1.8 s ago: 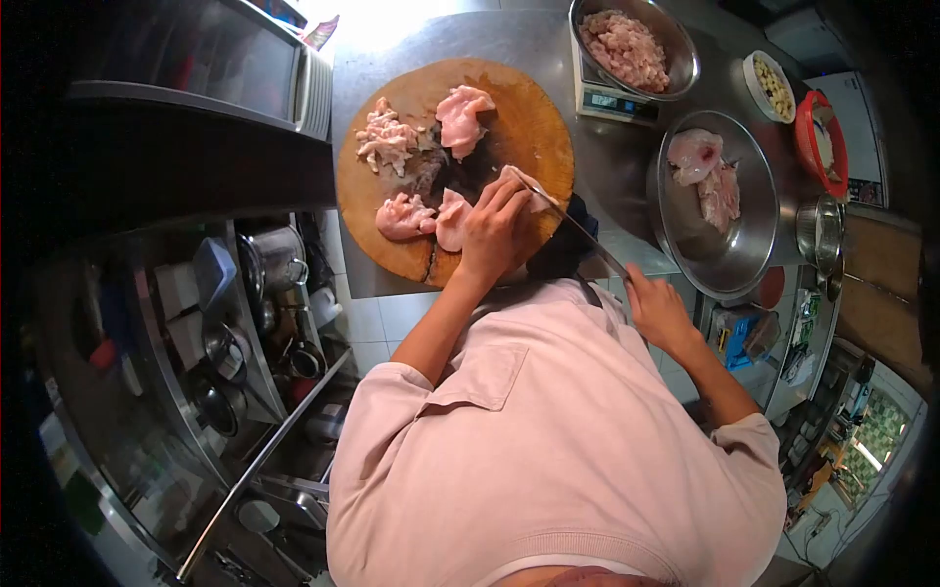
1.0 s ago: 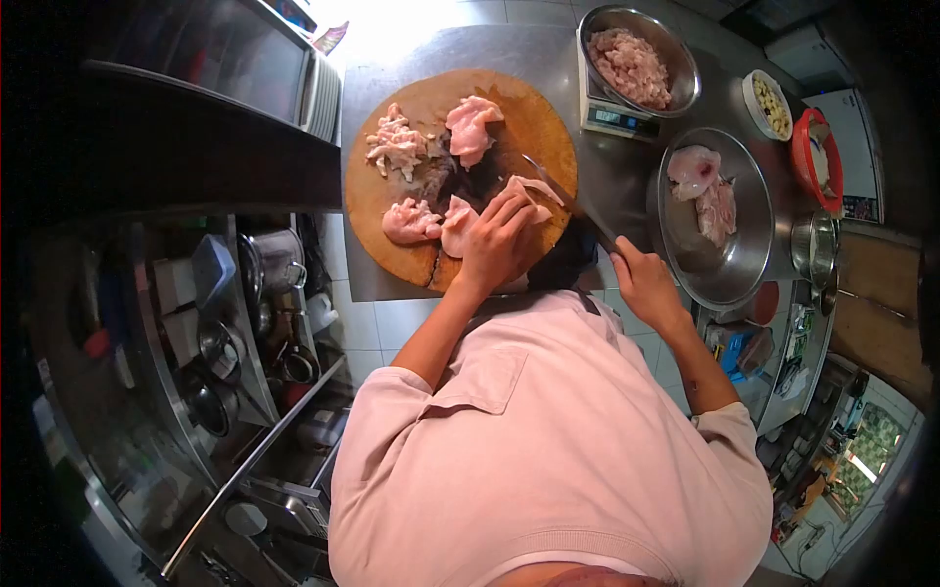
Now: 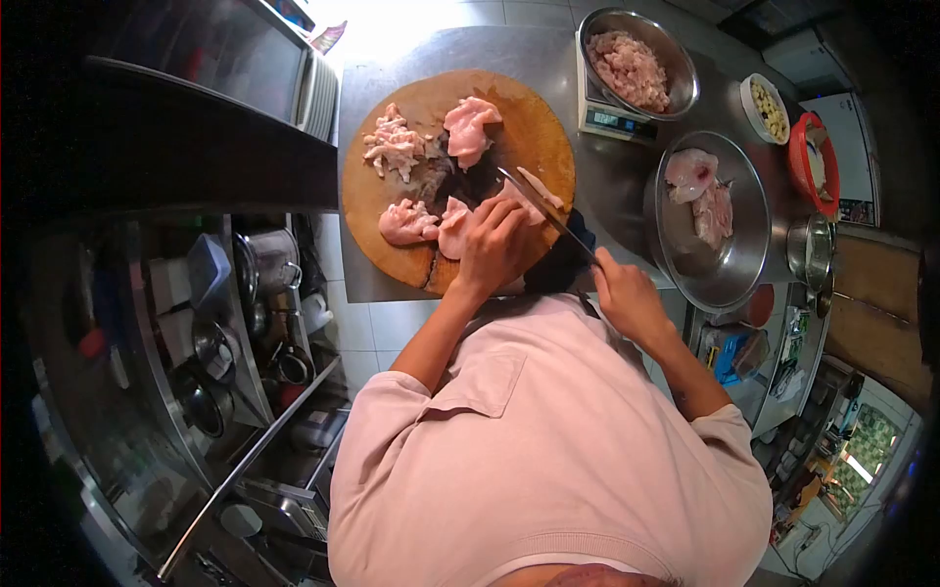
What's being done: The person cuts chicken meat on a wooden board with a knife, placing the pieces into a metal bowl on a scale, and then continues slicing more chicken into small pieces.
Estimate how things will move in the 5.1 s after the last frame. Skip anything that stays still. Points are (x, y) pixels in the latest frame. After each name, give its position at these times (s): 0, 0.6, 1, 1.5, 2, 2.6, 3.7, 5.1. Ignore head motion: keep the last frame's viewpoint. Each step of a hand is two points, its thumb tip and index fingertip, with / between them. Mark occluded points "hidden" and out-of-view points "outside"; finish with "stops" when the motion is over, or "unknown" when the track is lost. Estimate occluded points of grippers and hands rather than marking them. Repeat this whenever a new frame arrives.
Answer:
kitchen knife: (558, 223) (548, 221) (547, 211) (557, 237) (530, 217) (537, 216) (519, 219) (614, 246)
raw chicken piece: (521, 203) (520, 203) (526, 198) (528, 200) (530, 200) (534, 198) (528, 199) (545, 202)
left hand: (523, 220)/(526, 209) (520, 220)/(524, 210) (524, 221)/(526, 212) (518, 220)/(521, 210) (519, 225)/(521, 216) (522, 225)/(526, 219) (514, 227)/(513, 221) (540, 201)/(560, 187)
right hand: (598, 265)/(604, 263) (580, 263)/(587, 258) (579, 254)/(587, 250) (594, 283)/(602, 279) (568, 257)/(577, 252) (575, 257)/(583, 254) (560, 262)/(569, 257) (635, 288)/(637, 295)

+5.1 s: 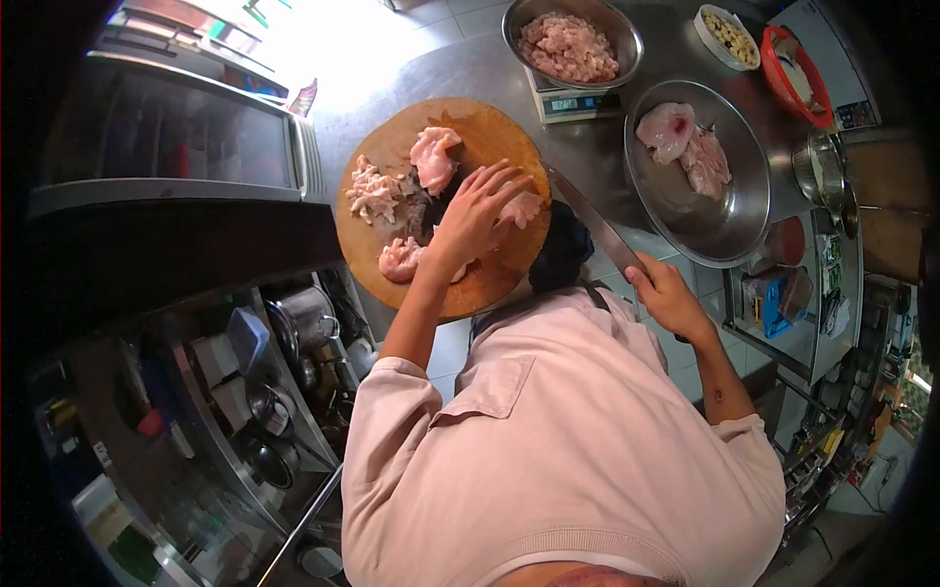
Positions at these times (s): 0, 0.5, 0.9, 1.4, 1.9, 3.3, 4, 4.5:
kitchen knife: (599, 229) (584, 242) (573, 238) (559, 232) (536, 208) (527, 211) (510, 222) (515, 223)
raw chicken piece: (519, 207) (510, 223) (513, 221) (513, 217) (512, 220) stops
left hand: (514, 207)/(528, 188) (524, 227)/(502, 209) (524, 227)/(501, 209) (521, 225)/(509, 206) (521, 229)/(510, 210) (516, 239)/(506, 225) (512, 241)/(503, 229) (509, 244)/(499, 232)
right hand: (630, 266)/(637, 272) (616, 273)/(625, 274) (613, 269)/(622, 270) (603, 265)/(612, 261) (578, 236)/(587, 232) (576, 241)/(584, 237) (557, 250)/(565, 244) (567, 249)/(576, 244)

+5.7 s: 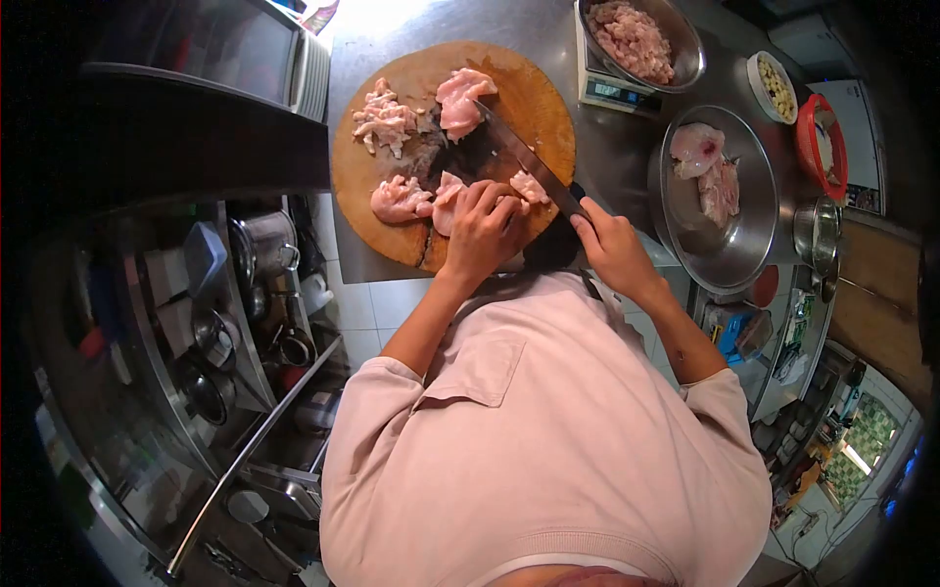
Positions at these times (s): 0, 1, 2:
kitchen knife: (538, 167) (526, 212) (576, 166)
left hand: (524, 209)/(520, 202) (509, 212)/(503, 202) (565, 198)/(549, 152)
right hand: (577, 213)/(585, 217) (573, 252)/(582, 249) (601, 213)/(603, 216)

